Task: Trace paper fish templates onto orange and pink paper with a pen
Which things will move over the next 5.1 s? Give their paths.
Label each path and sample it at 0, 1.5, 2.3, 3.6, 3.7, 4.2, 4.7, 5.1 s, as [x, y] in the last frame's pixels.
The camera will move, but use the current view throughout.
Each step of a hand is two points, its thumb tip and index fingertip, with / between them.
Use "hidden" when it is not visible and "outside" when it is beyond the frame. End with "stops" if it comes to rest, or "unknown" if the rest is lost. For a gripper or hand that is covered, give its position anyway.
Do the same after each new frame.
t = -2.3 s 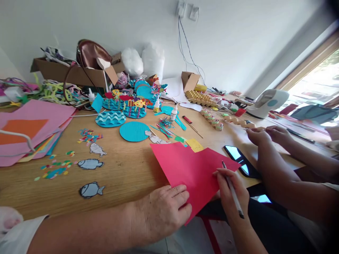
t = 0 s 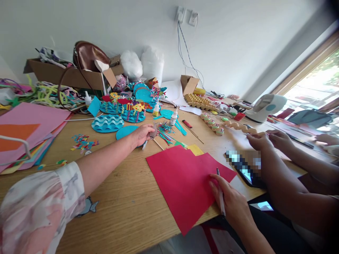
ballpoint pen: [221, 193] [185, 169] [175, 191] [167, 205] [168, 203] [166, 209] [163, 214] [114, 230]
long paper fish template: [84, 177] [84, 177] [84, 177] [84, 177] [84, 177] [84, 177] [82, 181] [75, 187]
small paper fish template: [90, 161] [90, 161] [90, 161] [90, 161] [90, 161] [85, 167] [87, 172] [79, 180]
pale paper fish template: [147, 141] [137, 129] [137, 139] [80, 177] [80, 176] [78, 177] [75, 182] [66, 192]
left hand: [156, 131]/[156, 130] [145, 130]/[144, 125] [142, 140]/[143, 136] [87, 173]/[97, 161] [84, 179]/[98, 161] [82, 180]/[92, 165] [80, 178]/[91, 171] [71, 186]/[91, 175]
right hand: [210, 184]/[209, 176] [175, 162]/[170, 158] [165, 179]/[159, 181] [154, 191]/[146, 193] [156, 191]/[147, 192] [155, 198]/[150, 205] [150, 202]/[144, 208] [108, 214]/[95, 214]

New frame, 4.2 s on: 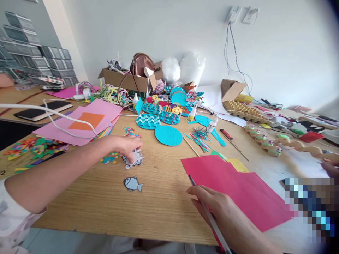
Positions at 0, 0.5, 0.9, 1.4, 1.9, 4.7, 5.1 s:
ballpoint pen: [209, 214] [204, 218] [158, 212] [144, 204] [157, 206] [168, 196] [203, 186]
orange paper square: [87, 121] [87, 121] [87, 121] [87, 121] [87, 121] [91, 110] [155, 125]
round dark-outlined paper fish template: [132, 184] [132, 184] [132, 184] [132, 185] [140, 183] hidden hidden
long paper fish template: [134, 162] [135, 163] [131, 166] [130, 170] [136, 164] hidden hidden
small paper fish template: [138, 153] [140, 158] [136, 162] [135, 165] [140, 159] hidden hidden
pale paper fish template: [132, 159] [131, 163] [127, 168] [125, 172] [132, 165] [166, 133] [166, 133]
left hand: [131, 163]/[137, 153] [131, 161]/[138, 158] [127, 165]/[138, 161] [125, 169]/[130, 165] [134, 163]/[137, 160] [96, 107]/[91, 114] [147, 121]/[149, 120]
right hand: [196, 199]/[190, 204] [191, 201]/[183, 205] [153, 197]/[143, 193] [144, 193]/[138, 194] [154, 193]/[147, 187] [167, 182]/[160, 181] [189, 170]/[191, 165]

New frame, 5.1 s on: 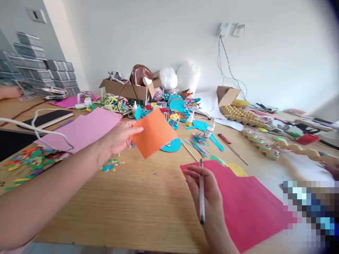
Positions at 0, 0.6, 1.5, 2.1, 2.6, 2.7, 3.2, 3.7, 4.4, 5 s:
ballpoint pen: [202, 192] [190, 196] [187, 199] [178, 209] [212, 215] [206, 186] [172, 141] [168, 141] [175, 136] [184, 185]
orange paper square: [154, 133] [165, 182] [167, 182] [166, 182] [169, 179] stops
round dark-outlined paper fish template: hidden hidden hidden hidden hidden hidden hidden hidden [169, 136] [173, 174]
left hand: [146, 129]/[148, 128] [158, 172]/[160, 166] [150, 192]/[161, 184] [150, 192]/[158, 186] [152, 195]/[159, 185] [153, 196]/[159, 184] [159, 195]/[164, 181] [160, 194]/[164, 180] [149, 170]/[159, 175] [154, 172]/[160, 170]
right hand: [187, 176]/[190, 171] [186, 191]/[182, 180] [185, 189]/[179, 185] [175, 198]/[170, 195] [193, 189]/[186, 184] [192, 174]/[186, 169] [169, 143]/[167, 138] [166, 141]/[164, 137] [169, 139]/[169, 134] [174, 178]/[177, 176]

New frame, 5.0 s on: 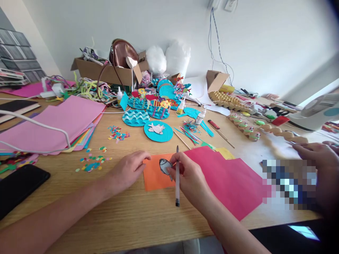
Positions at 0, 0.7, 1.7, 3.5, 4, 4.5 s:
ballpoint pen: [177, 176] [166, 182] [161, 136] [166, 122] [169, 155] [185, 164]
round dark-outlined paper fish template: [166, 167] [157, 175] [161, 150] stops
long paper fish template: hidden hidden hidden [162, 120] [155, 141] [159, 163]
left hand: [146, 166]/[152, 163] [140, 172]/[148, 165] [147, 173]/[151, 174] [149, 163]/[157, 163] [155, 145]/[155, 147] [158, 161]/[158, 165]
right hand: [168, 170]/[170, 167] [162, 175]/[160, 174] [160, 132]/[158, 129] [162, 124]/[163, 121] [154, 149]/[163, 143] [168, 155]/[174, 152]

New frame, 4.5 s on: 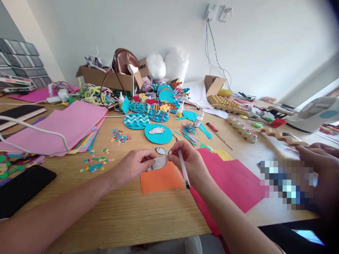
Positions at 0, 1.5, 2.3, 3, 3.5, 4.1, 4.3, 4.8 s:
ballpoint pen: [182, 163] [174, 185] [191, 194] [170, 196] [169, 193] stops
long paper fish template: [158, 163] [155, 182] [158, 182] [154, 182] stops
left hand: [157, 161]/[158, 165] [138, 181]/[148, 188] [140, 189]/[151, 189] [139, 182]/[152, 188] [138, 187]/[149, 190] [140, 176]/[151, 185] stops
right hand: [167, 155]/[172, 152] [167, 180]/[167, 176] [178, 175]/[177, 179] [164, 184]/[157, 187] [164, 182]/[156, 185] stops

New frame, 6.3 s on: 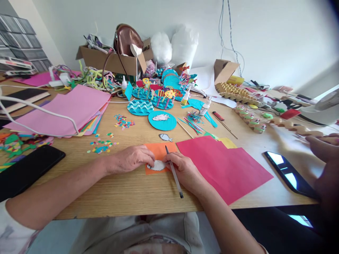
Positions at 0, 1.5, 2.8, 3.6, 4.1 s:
ballpoint pen: [174, 172] [213, 167] [174, 170] stops
long paper fish template: [157, 165] [160, 165] [151, 165] stops
right hand: [168, 162]/[163, 165] [191, 152]/[188, 151] [157, 171]/[152, 172] stops

